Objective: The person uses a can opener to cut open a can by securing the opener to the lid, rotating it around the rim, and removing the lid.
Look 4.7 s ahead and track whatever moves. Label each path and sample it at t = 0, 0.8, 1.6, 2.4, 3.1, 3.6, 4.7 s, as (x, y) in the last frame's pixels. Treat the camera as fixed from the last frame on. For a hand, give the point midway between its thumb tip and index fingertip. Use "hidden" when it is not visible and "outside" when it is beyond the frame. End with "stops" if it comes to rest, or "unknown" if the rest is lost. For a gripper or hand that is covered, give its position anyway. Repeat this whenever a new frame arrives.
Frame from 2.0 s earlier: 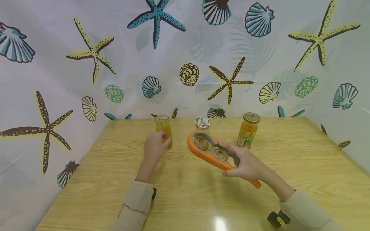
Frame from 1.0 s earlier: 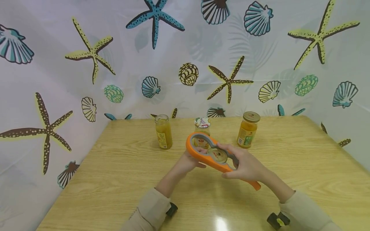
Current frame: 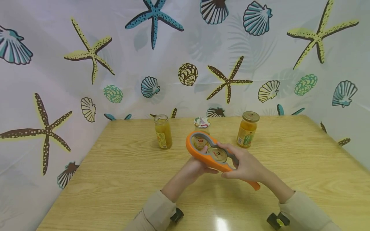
small gold lid with white underside: (218, 154) (218, 154) (216, 156) (215, 154) (214, 155) (211, 155) (201, 163)
left hand: (213, 144) (215, 144) (215, 147) (215, 144) (217, 144) (212, 149) (209, 158)

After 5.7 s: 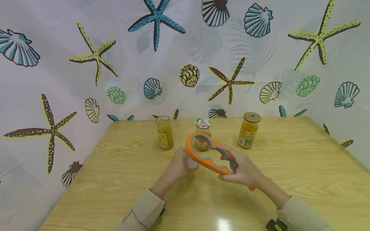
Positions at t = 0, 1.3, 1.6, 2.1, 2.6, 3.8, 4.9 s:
small gold lid with white underside: (193, 163) (171, 159) (166, 160) (165, 162) stops
left hand: (199, 157) (174, 159) (170, 161) (168, 162) (168, 163) (168, 162) (190, 144)

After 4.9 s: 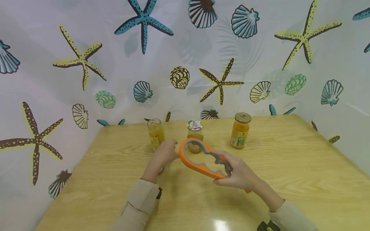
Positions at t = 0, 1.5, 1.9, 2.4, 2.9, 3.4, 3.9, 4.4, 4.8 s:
jar with white patterned lid: (195, 136) (195, 136) (195, 136) (194, 138) (194, 143) (196, 154) (200, 164) (202, 168) (201, 169)
left hand: (182, 146) (195, 132) (197, 134) (193, 135) (191, 140) (196, 149) (203, 158) (205, 163) (205, 164)
right hand: (212, 165) (212, 164) (212, 164) (213, 164) (214, 163) (217, 162) stops

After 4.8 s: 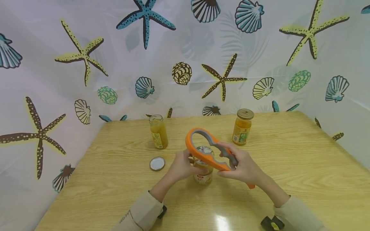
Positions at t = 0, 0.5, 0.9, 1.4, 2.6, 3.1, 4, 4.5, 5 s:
orange and grey jar opener: (213, 153) (208, 153) (206, 152) (206, 153) (208, 154) stops
right hand: (217, 157) (211, 156) (209, 156) (208, 154) (210, 152) (210, 153) (209, 152) (206, 151) (203, 151)

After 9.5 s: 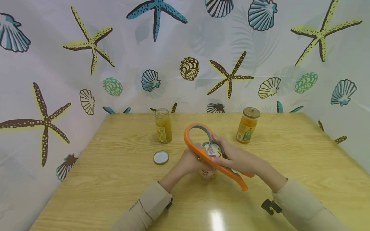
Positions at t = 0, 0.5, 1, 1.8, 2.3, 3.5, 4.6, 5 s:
right hand: (212, 145) (210, 145) (209, 147) (209, 152) (209, 151) (216, 151) stops

